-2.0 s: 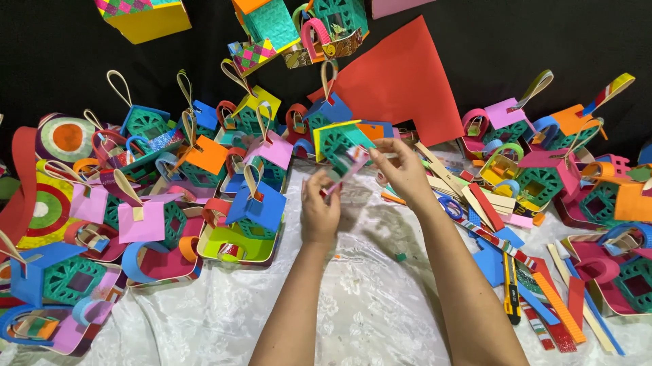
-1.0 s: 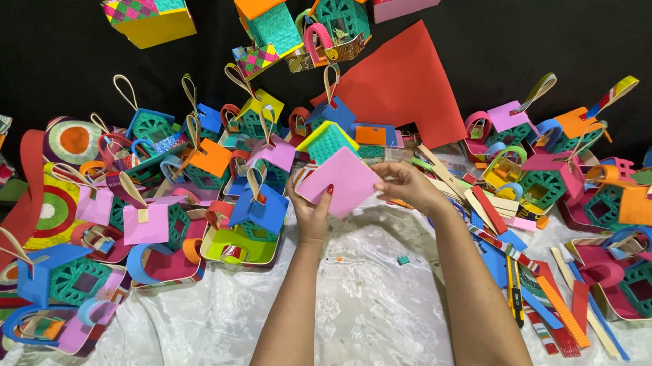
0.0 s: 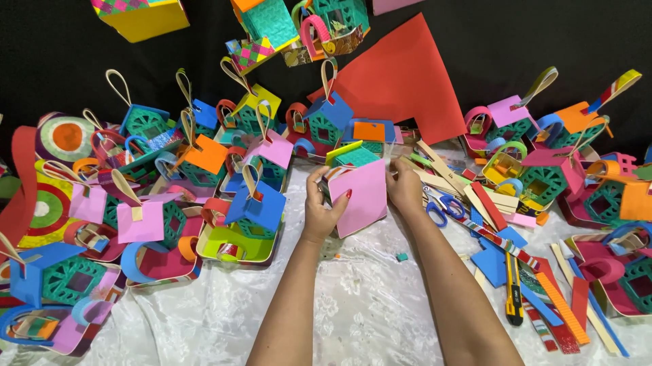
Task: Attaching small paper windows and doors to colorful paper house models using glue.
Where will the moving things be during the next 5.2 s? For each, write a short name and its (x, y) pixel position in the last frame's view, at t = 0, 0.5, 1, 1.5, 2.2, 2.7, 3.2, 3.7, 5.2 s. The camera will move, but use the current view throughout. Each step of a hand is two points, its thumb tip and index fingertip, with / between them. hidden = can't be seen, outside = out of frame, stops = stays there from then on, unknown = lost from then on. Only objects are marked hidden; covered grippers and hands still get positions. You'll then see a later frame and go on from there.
yellow-roofed paper house on pink tray: (357, 189) (349, 159) (376, 200) (360, 196) (360, 159) (360, 183) (362, 185) (347, 175) (347, 169)
small white glue bottle: (391, 168) (417, 147) (421, 155) (421, 154) (429, 162) (420, 175) (415, 171) (431, 172) (395, 173)
left hand: (350, 196)/(328, 169) (342, 185)/(312, 161) (357, 196)/(343, 166) (343, 198)/(334, 162) (351, 199)/(352, 185) (331, 197)/(314, 187) (332, 199)/(325, 190) (320, 190)/(308, 176) (321, 193)/(307, 179)
right hand: (384, 172)/(387, 164) (412, 154)/(411, 149) (421, 164)/(423, 154) (427, 152)/(427, 151) (442, 157)/(438, 158) (433, 168)/(427, 164) (430, 167)/(422, 167) (442, 162)/(443, 152) (386, 174)/(394, 161)

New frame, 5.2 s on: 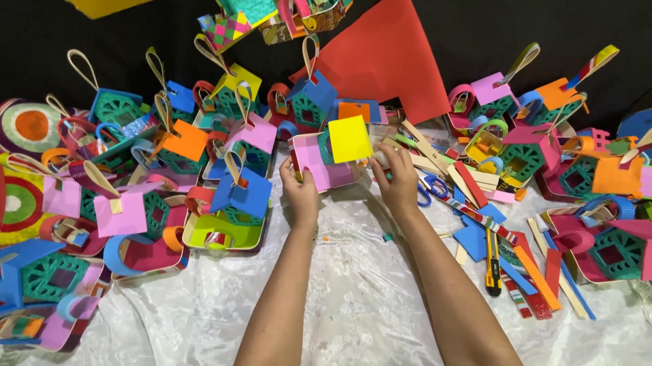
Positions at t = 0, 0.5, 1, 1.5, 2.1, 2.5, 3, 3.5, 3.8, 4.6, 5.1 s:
small white glue bottle: (380, 157) (380, 159) (379, 159) (380, 158) (404, 155) (418, 157) (392, 144) (379, 143) (381, 147) (375, 148) (375, 148)
right hand: (371, 158)/(378, 144) (369, 159)/(377, 146) (369, 159)/(375, 147) (371, 159)/(376, 147) (406, 149)/(413, 139) (431, 152)/(434, 153) (385, 145)/(393, 139) (369, 151)/(374, 140) (372, 158)/(378, 141) (361, 180)/(355, 171) (365, 179)/(359, 171)

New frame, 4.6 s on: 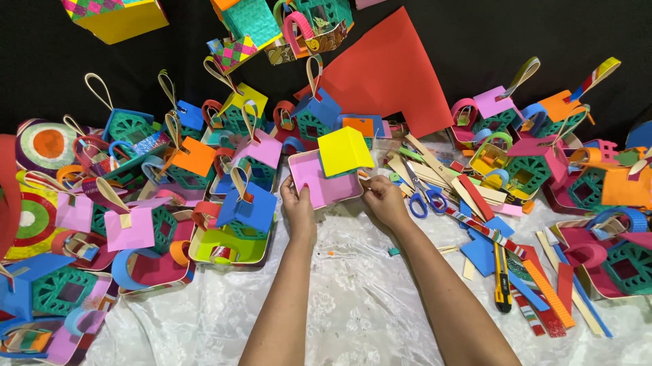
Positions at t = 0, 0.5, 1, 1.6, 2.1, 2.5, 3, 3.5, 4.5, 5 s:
right hand: (365, 193)/(359, 184) (368, 191)/(362, 184) (368, 193)/(364, 188) (369, 191)/(362, 175) (369, 191)/(362, 179) (370, 192)/(362, 180) (367, 194)/(357, 177) (368, 194)/(358, 167) (373, 190)/(363, 166) (369, 188)/(363, 171)

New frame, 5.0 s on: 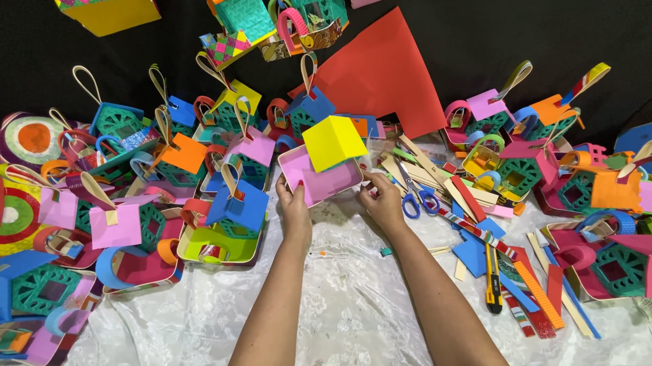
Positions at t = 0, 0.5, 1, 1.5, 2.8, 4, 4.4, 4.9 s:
left hand: (305, 186)/(289, 174) (303, 184)/(289, 171) (304, 185)/(290, 171) (305, 182)/(274, 162) (290, 187)/(280, 168) (303, 187)/(286, 168) (305, 191)/(289, 171) (301, 183)/(277, 167)

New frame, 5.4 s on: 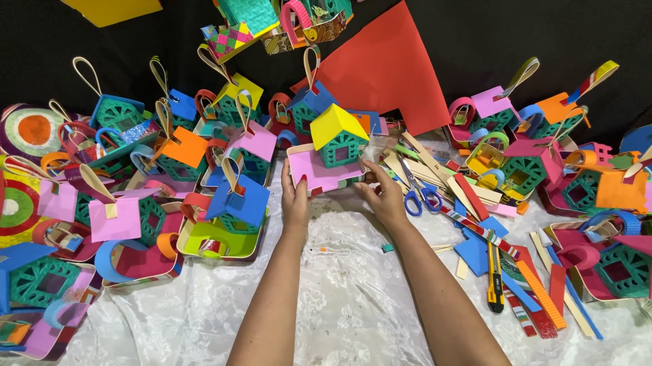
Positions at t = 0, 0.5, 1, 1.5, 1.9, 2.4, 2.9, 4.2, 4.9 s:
yellow-roofed paper house on pink tray: (329, 150) (334, 159) (334, 159) (337, 163) (333, 163) (336, 161) (336, 157) (338, 159) (334, 153)
left hand: (304, 180)/(287, 163) (311, 193)/(288, 165) (310, 192)/(288, 162) (308, 190)/(287, 158) (305, 191)/(283, 160) (307, 191)/(284, 159) (312, 193)/(292, 163) (309, 181)/(294, 161) (295, 180)/(297, 171)
right hand: (356, 184)/(364, 160) (359, 185)/(362, 165) (363, 185)/(360, 169) (366, 182)/(363, 180) (363, 183)/(362, 181) (364, 181)/(362, 176) (360, 186)/(368, 162) (362, 183)/(366, 162) (361, 186)/(367, 175)

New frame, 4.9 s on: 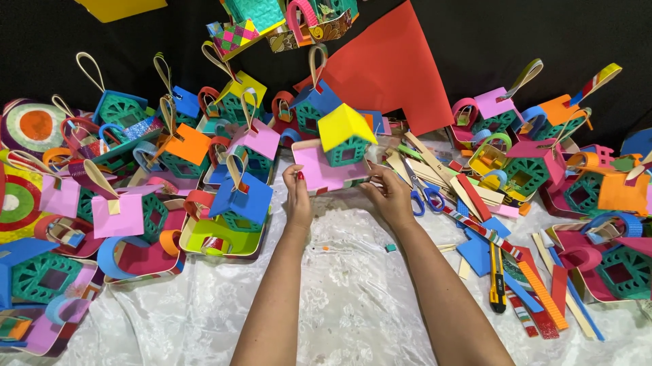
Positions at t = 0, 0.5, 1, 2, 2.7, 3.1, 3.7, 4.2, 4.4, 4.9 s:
yellow-roofed paper house on pink tray: (337, 150) (334, 154) (337, 157) (347, 166) (331, 160) (324, 155) (327, 156) (326, 152) stops
left hand: (299, 177)/(300, 169) (300, 177)/(296, 164) (312, 192)/(302, 166) (314, 184)/(310, 168) (327, 177)/(319, 166) (317, 185)/(311, 172) (327, 182)/(315, 169) (321, 180)/(299, 163) (336, 194)/(299, 159) (329, 190)/(298, 161)
right hand: (364, 185)/(370, 173) (371, 179)/(369, 168) (376, 179)/(377, 157) (357, 180)/(371, 155) (348, 190)/(367, 152) (350, 189)/(369, 154) (345, 196)/(362, 156) (348, 191)/(363, 158) stops

